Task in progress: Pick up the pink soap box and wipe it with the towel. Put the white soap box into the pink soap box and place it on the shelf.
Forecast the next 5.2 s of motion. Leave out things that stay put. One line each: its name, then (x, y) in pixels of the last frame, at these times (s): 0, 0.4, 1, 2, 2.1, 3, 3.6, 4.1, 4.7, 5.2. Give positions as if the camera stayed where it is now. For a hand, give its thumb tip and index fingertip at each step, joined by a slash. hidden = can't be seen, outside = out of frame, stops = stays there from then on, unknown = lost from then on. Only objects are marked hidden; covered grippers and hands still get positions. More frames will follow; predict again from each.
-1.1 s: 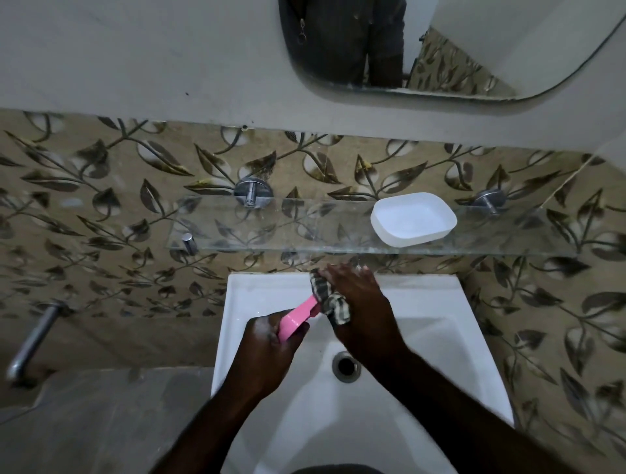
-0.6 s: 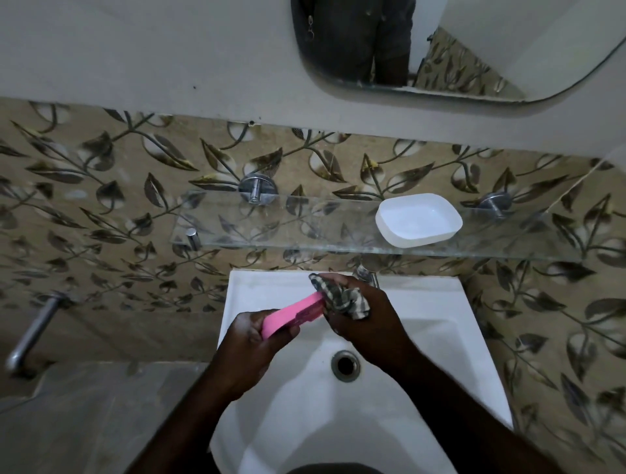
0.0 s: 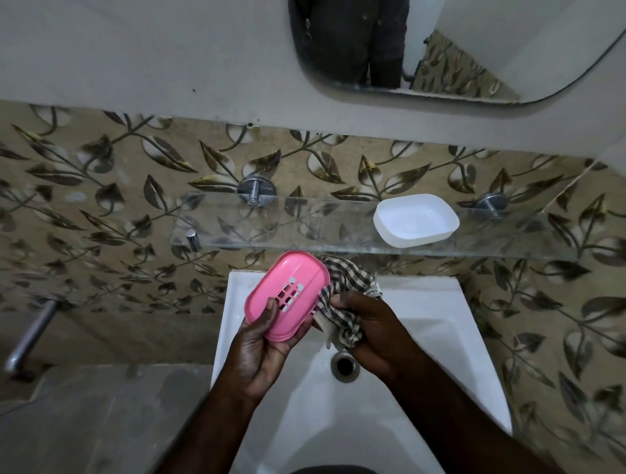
pink soap box base: (288, 294) (302, 307) (304, 324) (314, 292) (313, 301) (281, 275) (281, 270) (286, 283) (273, 231) (264, 265)
white soap box lid: (416, 220) (416, 220) (416, 220) (416, 220) (416, 220) (416, 220) (414, 220) (327, 275) (296, 274) (261, 222)
checkered towel: (344, 296) (342, 295) (327, 294) (350, 314) (360, 289) (326, 215) (380, 220) stops
left hand: (286, 306)/(288, 283) (315, 312)/(303, 287) (283, 292)/(322, 297) (298, 265)/(335, 294) (291, 269)/(335, 282) (250, 256)/(290, 247) (250, 245)/(292, 239) (271, 251)/(311, 239) (271, 245)/(303, 240) (227, 191)/(262, 193)
right hand: (322, 308)/(317, 306) (324, 299)/(319, 295) (319, 307)/(321, 289) (335, 305)/(320, 297) (347, 277)/(340, 266) (314, 265)/(330, 210) (396, 261)/(387, 234) (341, 221)/(324, 212) (318, 234)/(308, 205) (233, 211)/(254, 171)

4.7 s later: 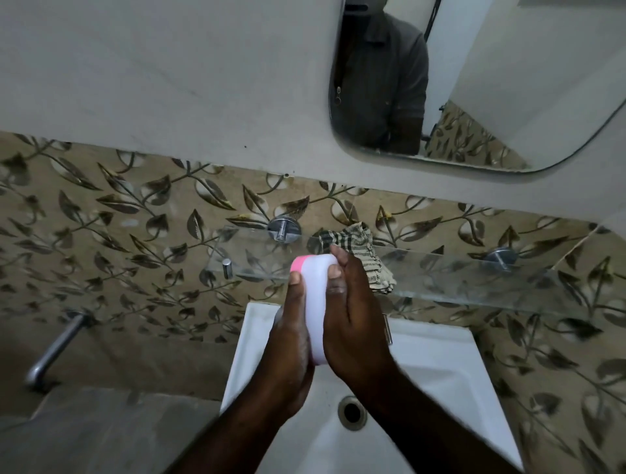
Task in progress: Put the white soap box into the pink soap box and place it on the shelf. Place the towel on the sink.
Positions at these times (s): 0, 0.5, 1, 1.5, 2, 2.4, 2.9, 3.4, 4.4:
pink soap box base: (299, 266) (288, 296) (311, 286) (311, 279) (326, 282) stops
white soap box lid: (317, 305) (288, 257) (315, 252) (314, 245) (326, 249) stops
checkered towel: (360, 254) (360, 254) (360, 254) (360, 254) (360, 254) (392, 270) (541, 360) (475, 416) (450, 348)
left hand: (297, 277)/(324, 276) (263, 229)/(291, 232) (282, 263)/(279, 241) (314, 281)/(303, 232) (314, 282)/(283, 224) (328, 303)/(337, 275) (489, 369)/(457, 300) (455, 417)/(449, 405) (436, 386)/(404, 351)
right hand: (340, 271)/(331, 246) (268, 246)/(286, 213) (298, 241)/(319, 219) (298, 231)/(320, 214) (317, 233)/(354, 203) (389, 314)/(380, 269) (545, 324)/(539, 312) (485, 416)/(490, 388) (443, 348)/(458, 343)

